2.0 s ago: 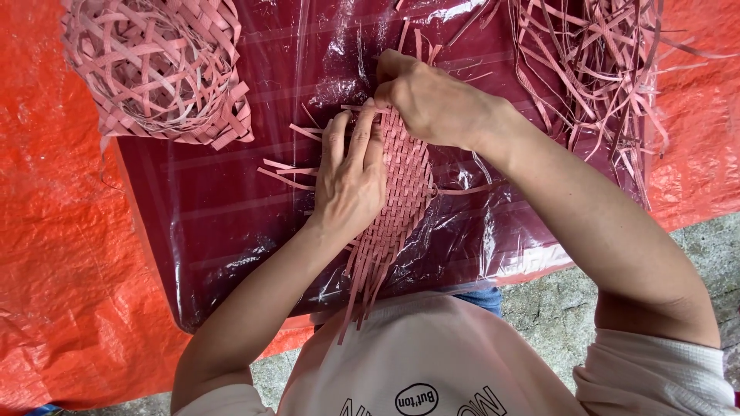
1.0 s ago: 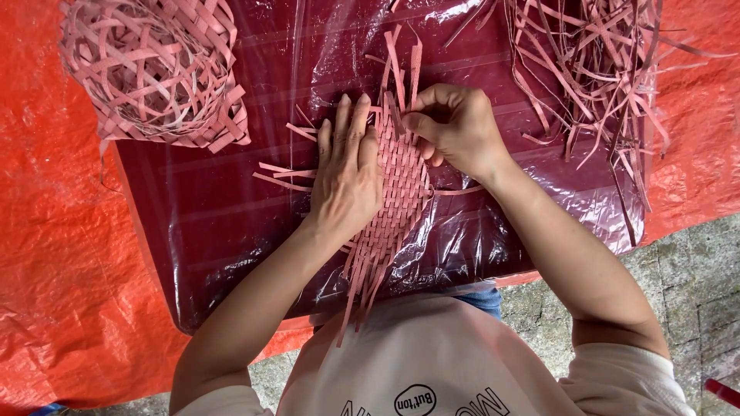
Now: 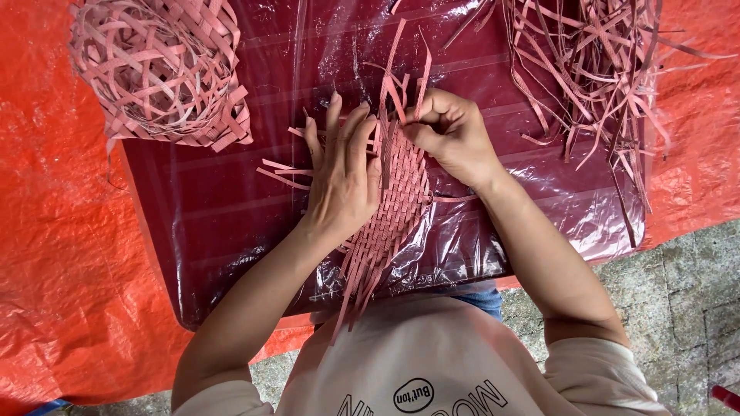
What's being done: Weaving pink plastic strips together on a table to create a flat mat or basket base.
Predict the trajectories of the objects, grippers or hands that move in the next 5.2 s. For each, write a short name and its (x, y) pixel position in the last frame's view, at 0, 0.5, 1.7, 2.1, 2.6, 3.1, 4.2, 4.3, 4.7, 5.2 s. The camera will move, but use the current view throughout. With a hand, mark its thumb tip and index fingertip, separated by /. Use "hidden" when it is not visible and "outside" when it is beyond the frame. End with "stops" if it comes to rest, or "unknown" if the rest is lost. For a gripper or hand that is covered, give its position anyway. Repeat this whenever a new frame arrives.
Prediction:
partly woven pink strip mat: (393, 194) (393, 193) (436, 153) (435, 160) (445, 184) (459, 185) (447, 183) stops
left hand: (370, 159)/(372, 122) (358, 155)/(366, 120) (389, 158)/(385, 161) (396, 179)/(389, 177) (340, 126)/(296, 40) (406, 112)/(413, 139) (412, 100)/(408, 115) (413, 99)/(406, 119) (406, 104)/(398, 122) (414, 104)/(414, 116)
right hand: (400, 130)/(403, 121) (401, 121)/(412, 114) (508, 82)/(527, 88) (492, 85)/(511, 93) (465, 107)/(482, 103) (471, 102)/(485, 110) (462, 97)/(463, 72) (460, 97)/(468, 62) (454, 98)/(454, 84) (449, 111)/(457, 129)

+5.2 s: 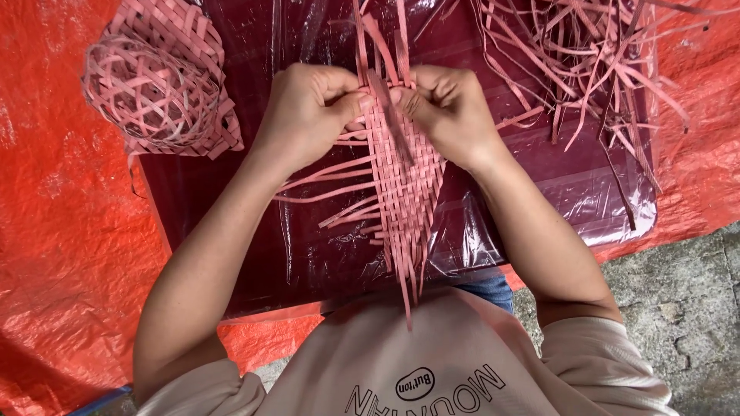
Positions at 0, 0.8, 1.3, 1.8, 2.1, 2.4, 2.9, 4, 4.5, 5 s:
left hand: (367, 100)/(368, 111) (372, 95)/(375, 100) (364, 81)/(369, 94) (372, 83)/(370, 90) (374, 78)/(373, 88) (376, 75)/(372, 91) (385, 76)/(381, 84) (384, 84)/(380, 92) (397, 75)/(394, 86) (387, 74)/(382, 91)
right hand: (403, 103)/(409, 120) (391, 90)/(382, 90) (394, 89)/(383, 77) (397, 86)/(387, 83) (418, 73)/(413, 93) (407, 82)/(389, 66) (409, 77)/(392, 69) (406, 83)/(388, 64) (412, 87)/(396, 64) (413, 85)/(398, 64)

